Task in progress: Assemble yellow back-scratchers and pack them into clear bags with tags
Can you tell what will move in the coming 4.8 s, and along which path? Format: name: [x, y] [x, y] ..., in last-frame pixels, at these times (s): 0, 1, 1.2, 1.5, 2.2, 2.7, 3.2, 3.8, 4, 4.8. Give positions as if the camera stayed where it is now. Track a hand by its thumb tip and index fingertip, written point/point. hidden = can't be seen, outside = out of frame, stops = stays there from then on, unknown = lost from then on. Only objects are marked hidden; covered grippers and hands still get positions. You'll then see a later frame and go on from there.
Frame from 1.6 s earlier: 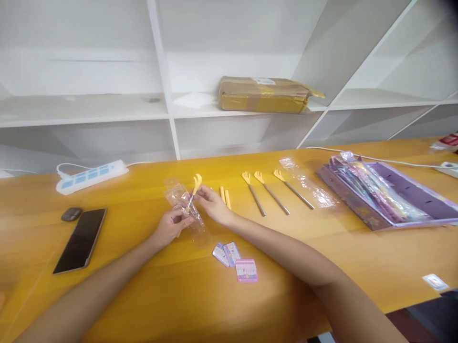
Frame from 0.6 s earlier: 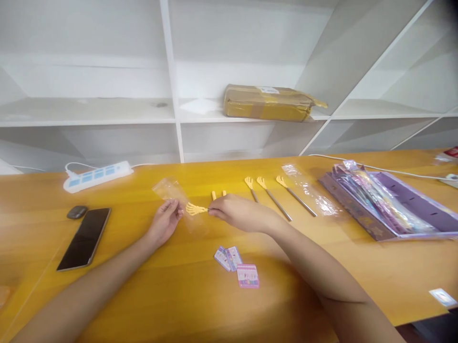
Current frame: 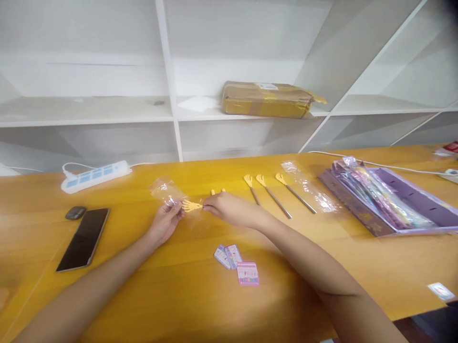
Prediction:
yellow back-scratcher with handle: [205, 207] [192, 207] [180, 209] [181, 206] [163, 201] [163, 199] [165, 197] [168, 206] stops
clear plastic bag: [176, 201] [172, 202] [171, 204] [160, 199] [160, 198] [163, 197] [165, 196] [161, 201] stops
left hand: [181, 203]/[182, 204] [184, 207]/[184, 211] [190, 212]/[188, 217] [184, 204]/[182, 208] [196, 220]/[194, 222] [190, 211]/[189, 216] [188, 208]/[188, 211] [194, 221]/[196, 225] [186, 216]/[195, 226] [193, 223]/[195, 230]
right hand: [204, 207]/[212, 216] [220, 218]/[222, 218] [208, 222]/[212, 222] [219, 216]/[219, 219] [200, 221]/[197, 216] [206, 210]/[196, 202] [209, 213]/[206, 217] [199, 215]/[198, 214] [198, 216]/[197, 215] [194, 217]/[192, 215]

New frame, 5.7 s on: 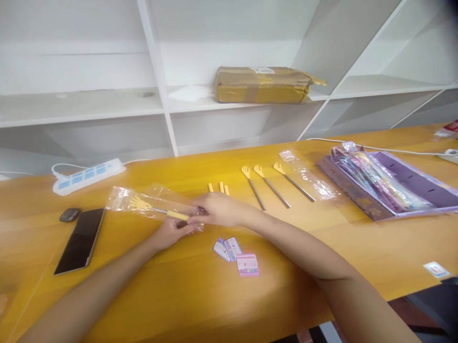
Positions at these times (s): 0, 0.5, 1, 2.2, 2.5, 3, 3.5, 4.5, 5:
yellow back-scratcher with handle: [164, 212] [165, 222] [167, 212] [184, 243] [187, 248] [190, 262] [190, 265] [194, 270] [195, 275]
clear plastic bag: [155, 209] [154, 220] [157, 208] [182, 236] [188, 248] [192, 262] [193, 267] [196, 272] [196, 273]
purple paper tag: [233, 248] [233, 248] [233, 248] [231, 253] [230, 254] [225, 237] [221, 235] [201, 203] [196, 202]
purple paper tag: [223, 250] [223, 250] [223, 250] [221, 250] [221, 251] [216, 235] [215, 236] [211, 212] [211, 212]
left hand: [196, 225]/[194, 229] [201, 229]/[199, 232] [196, 226]/[195, 228] [172, 197]/[176, 200] [179, 202]/[178, 200] [179, 201]/[182, 199] [177, 201]/[181, 204] [183, 204]/[191, 209] [185, 205]/[196, 214]
right hand: [189, 222]/[203, 217] [192, 225]/[197, 231] [191, 217]/[196, 227] [195, 274]/[205, 277] [229, 249]/[229, 249] [228, 229]/[227, 231] [233, 243]/[225, 231] [206, 205]/[204, 202] [200, 201]/[192, 204]

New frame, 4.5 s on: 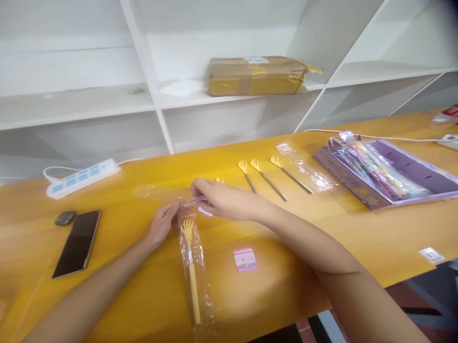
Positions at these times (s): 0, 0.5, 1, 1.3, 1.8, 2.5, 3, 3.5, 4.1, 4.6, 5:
yellow back-scratcher with handle: [192, 268] [193, 273] [193, 274] [193, 275] [192, 273] [183, 265] [171, 273] [174, 275] [173, 278] [172, 278] [173, 281]
clear plastic bag: [194, 270] [193, 271] [194, 271] [194, 272] [195, 272] [185, 264] [173, 271] [175, 273] [175, 275] [175, 276] [175, 279]
purple paper tag: [195, 201] [190, 200] [189, 200] [188, 203] [188, 208] [176, 213] [176, 216] [181, 217] [181, 220] [180, 224] [179, 225]
right hand: [201, 203]/[199, 200] [195, 199]/[188, 202] [192, 197]/[186, 198] [189, 199]/[184, 196] [188, 205]/[186, 204] [188, 213]/[177, 211] [185, 217]/[176, 210] [185, 203]/[189, 200] [185, 214]/[188, 210] [181, 216]/[182, 216] [180, 220]/[182, 218]

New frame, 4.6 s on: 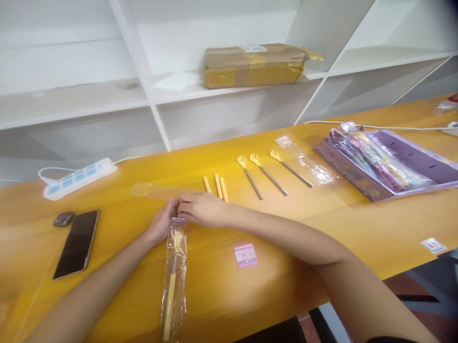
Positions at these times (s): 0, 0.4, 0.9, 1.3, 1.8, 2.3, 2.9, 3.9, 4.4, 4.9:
yellow back-scratcher with handle: [172, 276] [173, 279] [187, 252] [201, 264] [203, 280] [213, 285] [211, 285] [198, 221] [299, 127] [374, 150]
clear plastic bag: [175, 274] [175, 277] [189, 247] [203, 262] [204, 277] [213, 282] [211, 281] [195, 217] [309, 112] [370, 145]
purple paper tag: [178, 222] [178, 223] [187, 197] [187, 209] [193, 218] [193, 220] [194, 222] [167, 180] [366, 29] [356, 127]
left hand: [173, 197]/[190, 199] [175, 197]/[188, 201] [190, 213]/[199, 217] [181, 205]/[193, 211] [190, 212]/[192, 224] [194, 231]/[194, 231] [193, 228]/[193, 229] [173, 201]/[179, 202] [177, 200]/[181, 199] [182, 203]/[186, 203]
right hand: [180, 214]/[181, 214] [179, 218]/[180, 216] [187, 189]/[190, 194] [183, 204]/[184, 203] [188, 226]/[181, 211] [197, 227]/[176, 215] [208, 221]/[183, 212] [194, 228]/[197, 226] [283, 122]/[273, 121] [382, 145]/[394, 148]

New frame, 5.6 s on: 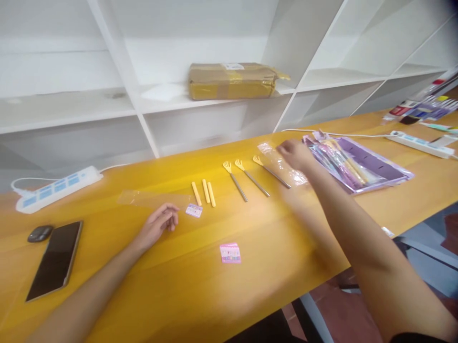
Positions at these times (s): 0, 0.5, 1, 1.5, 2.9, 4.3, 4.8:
yellow claw on telescopic metal rod: [272, 172] [259, 176] [211, 189] [174, 210] [192, 179] stops
yellow handle sleeve: [212, 194] [212, 194] [213, 198] [165, 227] [173, 218] stops
left hand: [173, 211]/[178, 212] [174, 214]/[180, 215] [174, 215]/[180, 217] [179, 223]/[184, 226] [178, 218]/[181, 229] [177, 218]/[175, 230] [177, 219]/[174, 231]
right hand: [278, 150]/[280, 153] [255, 164]/[254, 156] [210, 189]/[217, 192] [170, 215]/[174, 220] [198, 145]/[191, 172] [199, 146]/[194, 170] [197, 149]/[189, 172]

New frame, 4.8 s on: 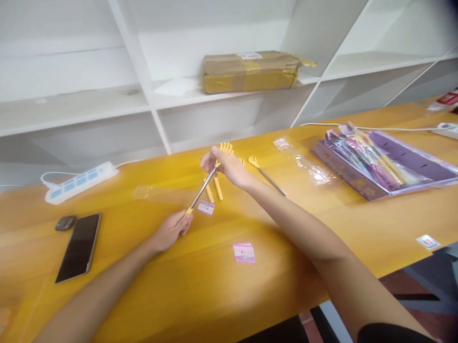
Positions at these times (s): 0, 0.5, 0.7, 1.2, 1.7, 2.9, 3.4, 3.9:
yellow claw on telescopic metal rod: [209, 177] [201, 186] [200, 189] [197, 197] [198, 200] [277, 166] [281, 162] [264, 164]
yellow handle sleeve: [187, 214] [185, 215] [185, 214] [186, 215] [187, 217] [193, 231] [191, 223] [191, 220]
left hand: [190, 215]/[186, 227] [189, 213]/[186, 226] [189, 213]/[186, 225] [189, 214]/[186, 228] [190, 216]/[185, 231] [200, 227]/[188, 241] [196, 226]/[195, 234] [193, 220]/[192, 232]
right hand: [211, 143]/[203, 168] [198, 161]/[191, 184] [195, 165]/[189, 188] [190, 180]/[187, 202] [192, 185]/[185, 204] [332, 111]/[336, 116] [341, 111]/[338, 112] [308, 119]/[299, 120]

